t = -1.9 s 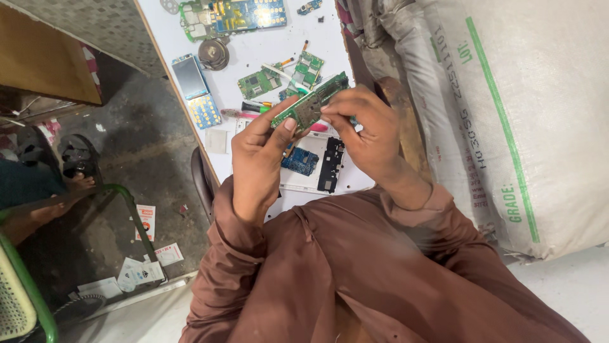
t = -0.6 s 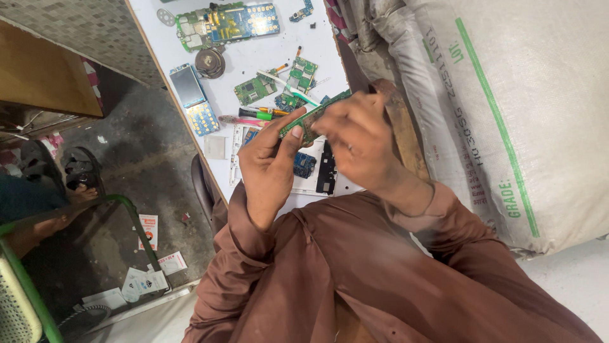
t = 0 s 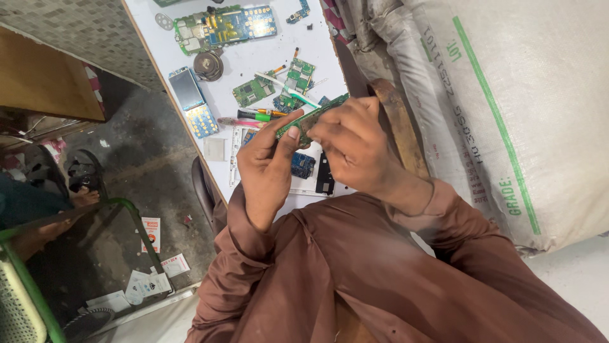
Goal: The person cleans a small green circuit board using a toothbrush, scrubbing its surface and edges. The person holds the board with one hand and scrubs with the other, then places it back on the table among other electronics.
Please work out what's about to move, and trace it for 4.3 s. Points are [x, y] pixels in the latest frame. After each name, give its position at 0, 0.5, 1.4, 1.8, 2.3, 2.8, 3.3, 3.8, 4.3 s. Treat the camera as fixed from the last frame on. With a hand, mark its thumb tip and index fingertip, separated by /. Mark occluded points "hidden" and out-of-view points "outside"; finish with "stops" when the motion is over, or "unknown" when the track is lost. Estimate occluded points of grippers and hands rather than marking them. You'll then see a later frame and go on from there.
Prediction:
small green circuit board: [311, 121] [312, 124] [312, 131] [311, 135] [313, 132] [314, 131] [319, 121] stops
right hand: [325, 131]/[316, 128] [331, 132]/[322, 128] [335, 132]/[327, 130] [335, 136]/[326, 133] [333, 140]/[323, 138] [333, 142]/[321, 141] [340, 133]/[333, 130] [338, 130]/[332, 126] [331, 129]/[331, 124]

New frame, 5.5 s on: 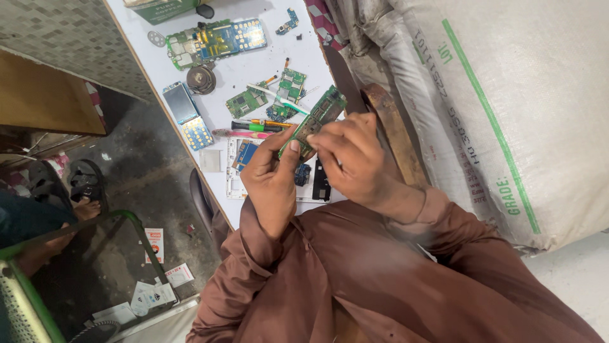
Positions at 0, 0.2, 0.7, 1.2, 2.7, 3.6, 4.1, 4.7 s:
small green circuit board: [314, 124] [313, 125] [314, 130] [315, 128] [312, 147] [310, 146] [312, 142] [310, 130]
right hand: [317, 139]/[316, 133] [320, 134]/[319, 127] [320, 133]/[321, 126] [322, 134]/[321, 129] [325, 154]/[320, 153] [325, 154]/[318, 153] [331, 175]/[320, 174] [327, 140]/[325, 136]

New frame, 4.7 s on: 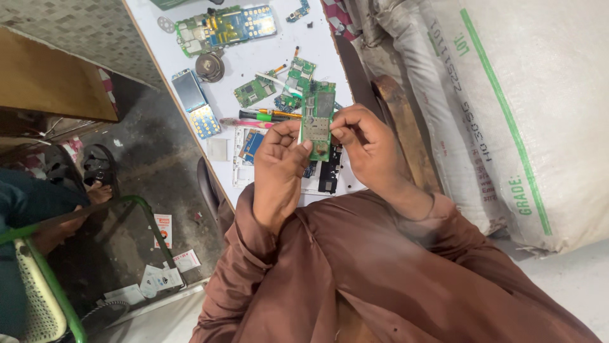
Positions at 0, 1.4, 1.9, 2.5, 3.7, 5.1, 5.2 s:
small green circuit board: [318, 120] [315, 139] [313, 146] [315, 152] stops
left hand: [308, 143]/[302, 124] [325, 159]/[326, 138] [324, 163]/[324, 145] [326, 168]/[316, 134] [329, 170]/[320, 136] [332, 172]/[329, 150] [331, 171]/[327, 148]
right hand: [334, 131]/[333, 127] [333, 145]/[329, 140] [328, 156]/[327, 151] [333, 156]/[330, 151] [334, 162]/[331, 158] stops

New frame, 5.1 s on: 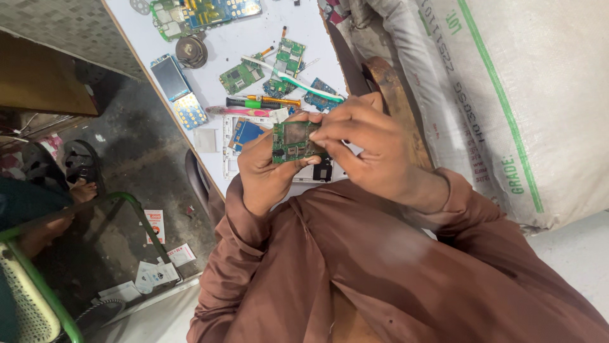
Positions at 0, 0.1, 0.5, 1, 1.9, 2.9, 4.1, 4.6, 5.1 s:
left hand: [320, 159]/[315, 135] [318, 158]/[313, 134] [318, 158]/[314, 138] [315, 155]/[311, 137] [311, 154]/[308, 136] [307, 153]/[309, 142] [311, 154]/[304, 126] [310, 152]/[307, 133] [313, 153]/[309, 135]

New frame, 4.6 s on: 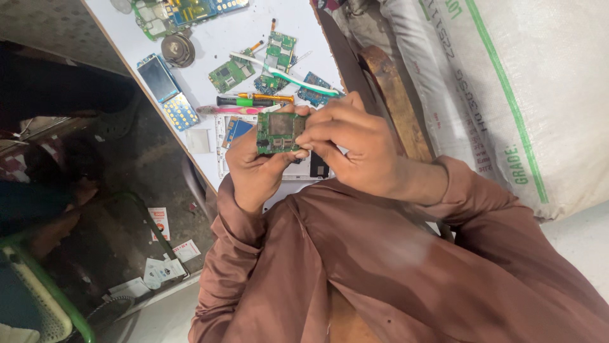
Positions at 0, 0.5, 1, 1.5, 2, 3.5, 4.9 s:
small green circuit board: [292, 131] [294, 132] [297, 130] [296, 130] [294, 131] [296, 132] [286, 112]
left hand: [302, 150]/[298, 131] [305, 150]/[300, 133] [300, 150]/[300, 139] [302, 151]/[301, 139] [301, 152]/[299, 138] [304, 151]/[302, 135] [291, 132]/[288, 115]
right hand: [307, 141]/[306, 135] [311, 139]/[305, 135] [313, 137]/[307, 133] [314, 136]/[306, 134] [310, 139]/[304, 135] [313, 140]/[309, 131] [303, 119]/[300, 114]

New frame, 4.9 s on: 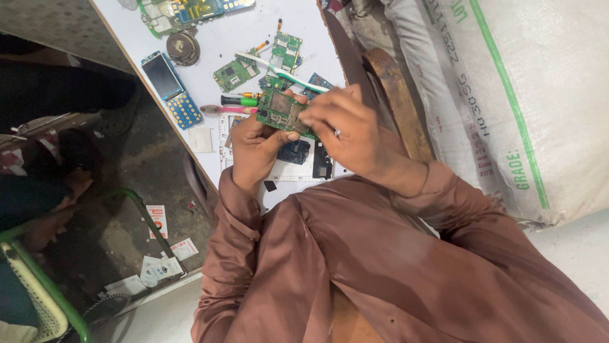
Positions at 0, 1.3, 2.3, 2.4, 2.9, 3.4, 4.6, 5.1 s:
right hand: [308, 120]/[305, 115] [306, 108]/[306, 103] [303, 111]/[300, 105] [302, 110]/[301, 105] [301, 107]/[300, 102] [297, 112]/[296, 107] [301, 110]/[299, 105] [298, 110]/[299, 102]

